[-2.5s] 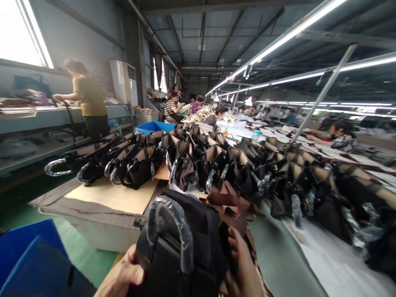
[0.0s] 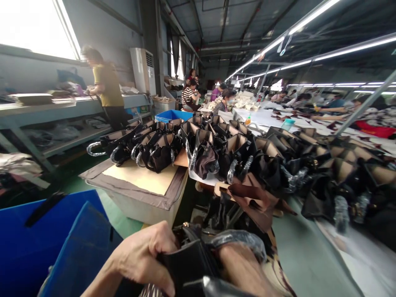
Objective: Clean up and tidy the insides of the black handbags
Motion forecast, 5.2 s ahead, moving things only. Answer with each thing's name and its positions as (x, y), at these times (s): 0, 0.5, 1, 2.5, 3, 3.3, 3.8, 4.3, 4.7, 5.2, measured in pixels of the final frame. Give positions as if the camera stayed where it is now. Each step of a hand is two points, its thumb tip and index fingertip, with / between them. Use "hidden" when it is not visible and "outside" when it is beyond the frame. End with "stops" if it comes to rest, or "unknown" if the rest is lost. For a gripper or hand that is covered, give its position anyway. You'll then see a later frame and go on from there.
black handbag with plastic-wrapped handles: hidden (200, 246) (198, 266) (207, 269) (197, 276) (190, 280) (184, 276) (182, 285) (178, 280) (176, 277)

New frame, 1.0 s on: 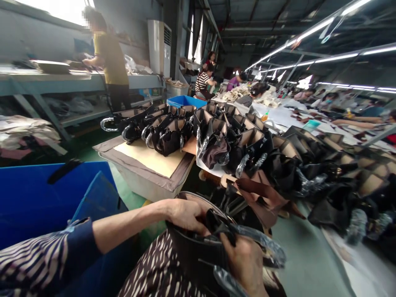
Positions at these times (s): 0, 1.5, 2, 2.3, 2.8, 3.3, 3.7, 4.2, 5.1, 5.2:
black handbag with plastic-wrapped handles: (201, 247) (206, 251) (196, 255) (190, 257) (184, 252) (182, 260) (179, 255) (177, 252) (177, 248) (177, 248)
left hand: (207, 241)/(211, 239) (190, 209)/(195, 206) (189, 220)/(199, 211) (195, 223)/(203, 221) (186, 223)/(184, 227) (179, 230)/(177, 233) (177, 231)/(174, 231) (180, 231)/(176, 227) (181, 214)/(175, 221) (180, 213)/(175, 220)

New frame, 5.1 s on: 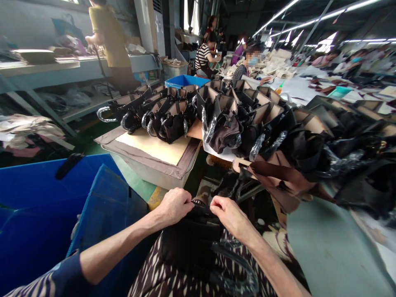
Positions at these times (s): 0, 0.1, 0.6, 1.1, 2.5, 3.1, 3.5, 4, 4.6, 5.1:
black handbag with plastic-wrapped handles: (191, 239) (191, 239) (190, 237) (191, 237) (193, 240) (215, 231) (205, 244) (209, 246) (215, 245) (217, 244)
left hand: (192, 204)/(187, 211) (191, 203)/(186, 210) (190, 199)/(185, 207) (191, 200)/(185, 208) (195, 220)/(191, 204) (189, 196)/(201, 184) (195, 206)/(201, 190) (208, 208)/(202, 202) (213, 210)/(218, 196) (210, 198)/(220, 199)
right hand: (215, 208)/(215, 214) (214, 206)/(213, 213) (210, 207)/(208, 212) (209, 204)/(208, 214) (205, 208)/(204, 217) (227, 203)/(228, 212) (223, 220)/(223, 227) (226, 216)/(225, 224) (234, 218)/(232, 221) (233, 217)/(234, 227)

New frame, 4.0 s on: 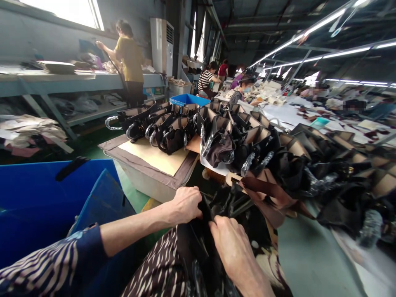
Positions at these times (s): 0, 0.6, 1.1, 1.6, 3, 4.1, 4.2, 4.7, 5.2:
black handbag with plastic-wrapped handles: (199, 252) (205, 250) (207, 250) (203, 252) (202, 261) (217, 222) (215, 222) (199, 227) (180, 250)
left hand: (201, 215)/(195, 210) (205, 216)/(210, 204) (203, 206)/(212, 208) (202, 217)/(206, 220) (201, 223)/(205, 227) (212, 219)/(208, 195) (209, 227)/(208, 203) (182, 219)/(189, 220) (189, 246)/(191, 231)
right hand: (216, 223)/(215, 232) (224, 226)/(221, 230) (222, 225)/(223, 235) (224, 229)/(233, 241) (223, 229)/(228, 245) (239, 199)/(235, 199) (239, 201)/(234, 202) (232, 222)/(240, 248) (217, 244)/(223, 265)

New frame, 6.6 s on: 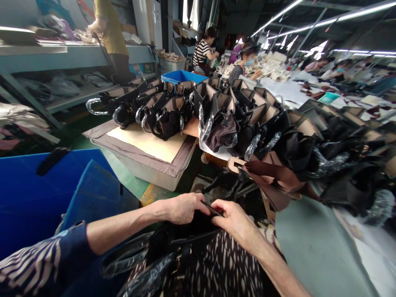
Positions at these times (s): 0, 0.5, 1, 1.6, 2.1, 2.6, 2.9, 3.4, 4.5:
black handbag with plastic-wrapped handles: (183, 239) (183, 235) (182, 238) (182, 235) (182, 233) (182, 233) (185, 232) (185, 230) (188, 238)
left hand: (189, 214)/(212, 219) (191, 205)/(202, 210) (200, 212)/(202, 217) (195, 204)/(194, 208) (192, 204)/(191, 205) (193, 204)/(193, 202) (196, 202)/(203, 200) (199, 201)/(199, 205) (197, 205)/(201, 204)
right hand: (215, 220)/(211, 215) (212, 212)/(212, 213) (221, 214)/(206, 213) (215, 207)/(212, 212) (210, 208)/(205, 207) (209, 207)/(208, 209) (210, 205)/(210, 210) (210, 205)/(209, 208) (209, 216)/(202, 207)

